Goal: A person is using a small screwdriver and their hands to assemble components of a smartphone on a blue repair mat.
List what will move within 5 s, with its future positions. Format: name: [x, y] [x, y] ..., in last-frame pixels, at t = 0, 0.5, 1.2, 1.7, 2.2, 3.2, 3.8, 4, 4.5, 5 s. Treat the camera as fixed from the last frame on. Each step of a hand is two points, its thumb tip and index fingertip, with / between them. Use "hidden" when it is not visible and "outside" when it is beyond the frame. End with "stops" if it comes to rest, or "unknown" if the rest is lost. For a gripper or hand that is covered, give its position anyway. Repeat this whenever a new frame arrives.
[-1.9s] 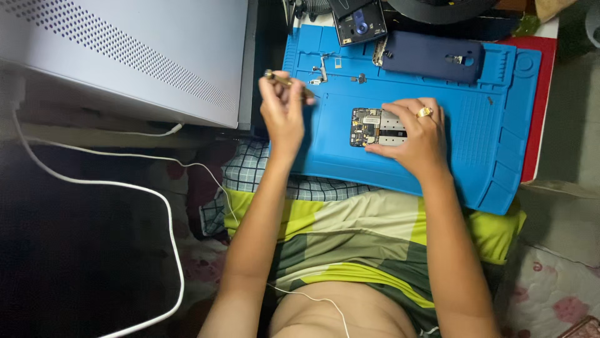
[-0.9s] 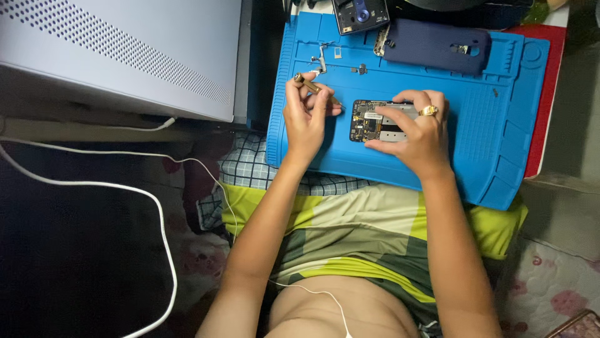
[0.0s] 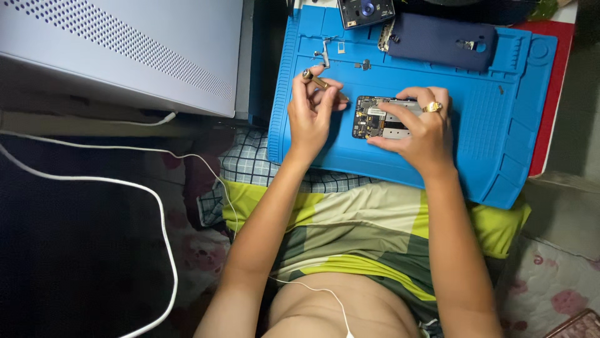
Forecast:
small gold screwdriver: [324, 86] [334, 80] [363, 87] [363, 87] [360, 86] [290, 61] [273, 60] [284, 64] [331, 75] [337, 76]
left hand: [331, 87]/[321, 70] [341, 84]/[323, 52] [374, 91]/[384, 63] [365, 90]/[380, 62] [360, 93]/[373, 60] [300, 61]/[294, 53] [280, 57]/[277, 52] [295, 62]/[287, 59] [341, 79]/[336, 70] [347, 81]/[342, 73]

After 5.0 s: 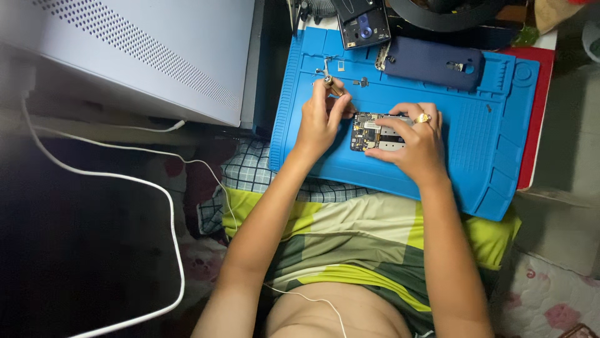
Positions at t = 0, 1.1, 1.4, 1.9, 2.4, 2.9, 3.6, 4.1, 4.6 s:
small gold screwdriver: [337, 91] [361, 93] [360, 96] [314, 78] [292, 67] [286, 76] [336, 92] [338, 89] [342, 95]
left hand: [346, 96]/[341, 88] [361, 104]/[371, 74] [360, 105]/[367, 75] [321, 80]/[302, 53] [300, 67]/[295, 62] [291, 75]/[288, 70] [336, 94]/[336, 77] [338, 89]/[340, 72] [352, 101]/[337, 70]
right hand: [364, 149]/[379, 126] [364, 151]/[379, 125] [364, 151]/[378, 124] [364, 149]/[379, 125] [366, 151]/[376, 123] [368, 141]/[384, 119] [371, 137]/[384, 114] stops

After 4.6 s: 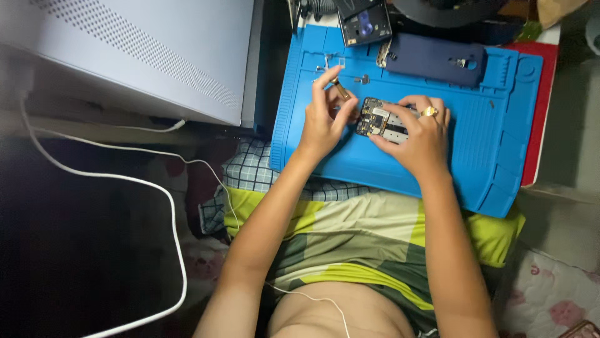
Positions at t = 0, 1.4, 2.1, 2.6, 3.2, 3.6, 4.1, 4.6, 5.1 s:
small gold screwdriver: [343, 93] [345, 112] [367, 120] [363, 124] [360, 127] [358, 126] [339, 116] [297, 82] [290, 78]
left hand: [354, 99]/[338, 67] [353, 116]/[343, 89] [364, 125]/[375, 105] [362, 131]/[372, 107] [359, 133]/[367, 111] [359, 130]/[363, 108] [350, 121]/[337, 97] [309, 83]/[303, 77] [299, 76]/[296, 77]

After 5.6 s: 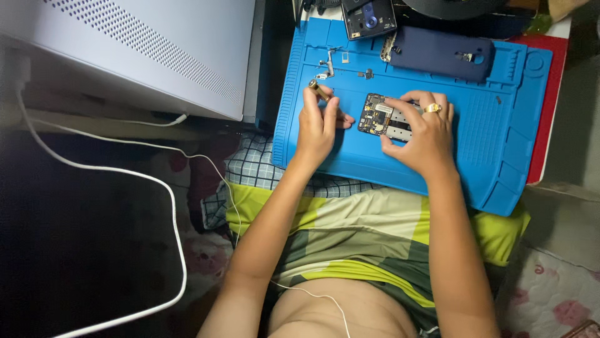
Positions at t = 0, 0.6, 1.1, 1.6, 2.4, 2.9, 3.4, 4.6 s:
small gold screwdriver: [324, 97] [324, 95] [324, 95] [324, 96] [323, 96] [325, 99] [325, 97] [360, 81]
opened smartphone with exposed circuit board: [399, 119] [402, 121] [407, 122] [407, 122] [426, 112] [432, 116] [414, 126] [409, 130]
left hand: [331, 99]/[331, 95] [334, 99]/[331, 98] [334, 99]/[330, 98] [334, 98]/[333, 96] [334, 99]/[333, 97] [334, 100]/[334, 97] [334, 100]/[334, 97] [365, 90]/[352, 55]
right hand: [383, 138]/[388, 105] [419, 151]/[447, 96] [422, 147]/[445, 93] [425, 145]/[442, 95] [463, 110]/[484, 85] [432, 74]/[437, 63] [379, 115]/[380, 97] [364, 141]/[381, 107]

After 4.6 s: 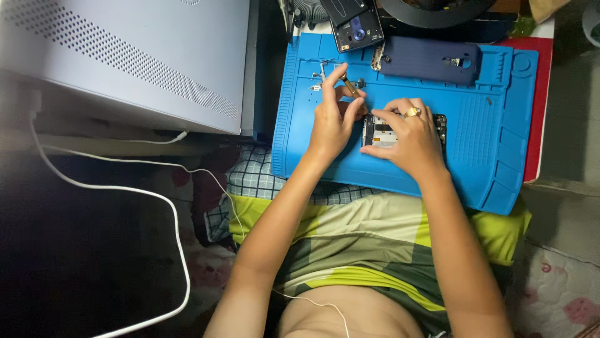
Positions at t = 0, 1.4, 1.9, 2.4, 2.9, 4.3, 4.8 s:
small gold screwdriver: [352, 90] [375, 97] [373, 102] [334, 84] [320, 73] [358, 97] [379, 104]
left hand: [358, 99]/[343, 65] [376, 106]/[388, 76] [375, 113]/[382, 82] [342, 90]/[326, 59] [329, 78]/[324, 72] [364, 107]/[359, 76] [380, 108]/[394, 81]

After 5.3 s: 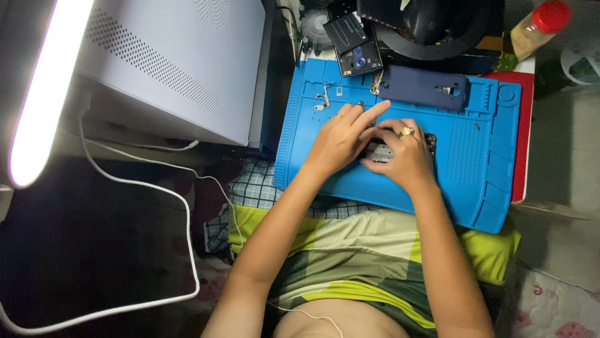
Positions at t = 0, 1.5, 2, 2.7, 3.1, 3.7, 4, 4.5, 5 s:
small gold screwdriver: hidden [316, 92] [316, 91] [324, 88] [322, 117] [334, 121] [338, 118] [350, 127] hidden
left hand: [373, 126]/[386, 101] [328, 97]/[323, 89] [324, 93]/[319, 88] [332, 91]/[328, 90] [330, 118]/[327, 116] [342, 122]/[340, 119] [348, 124]/[339, 104] [357, 134]/[346, 107] [373, 141]/[388, 123]

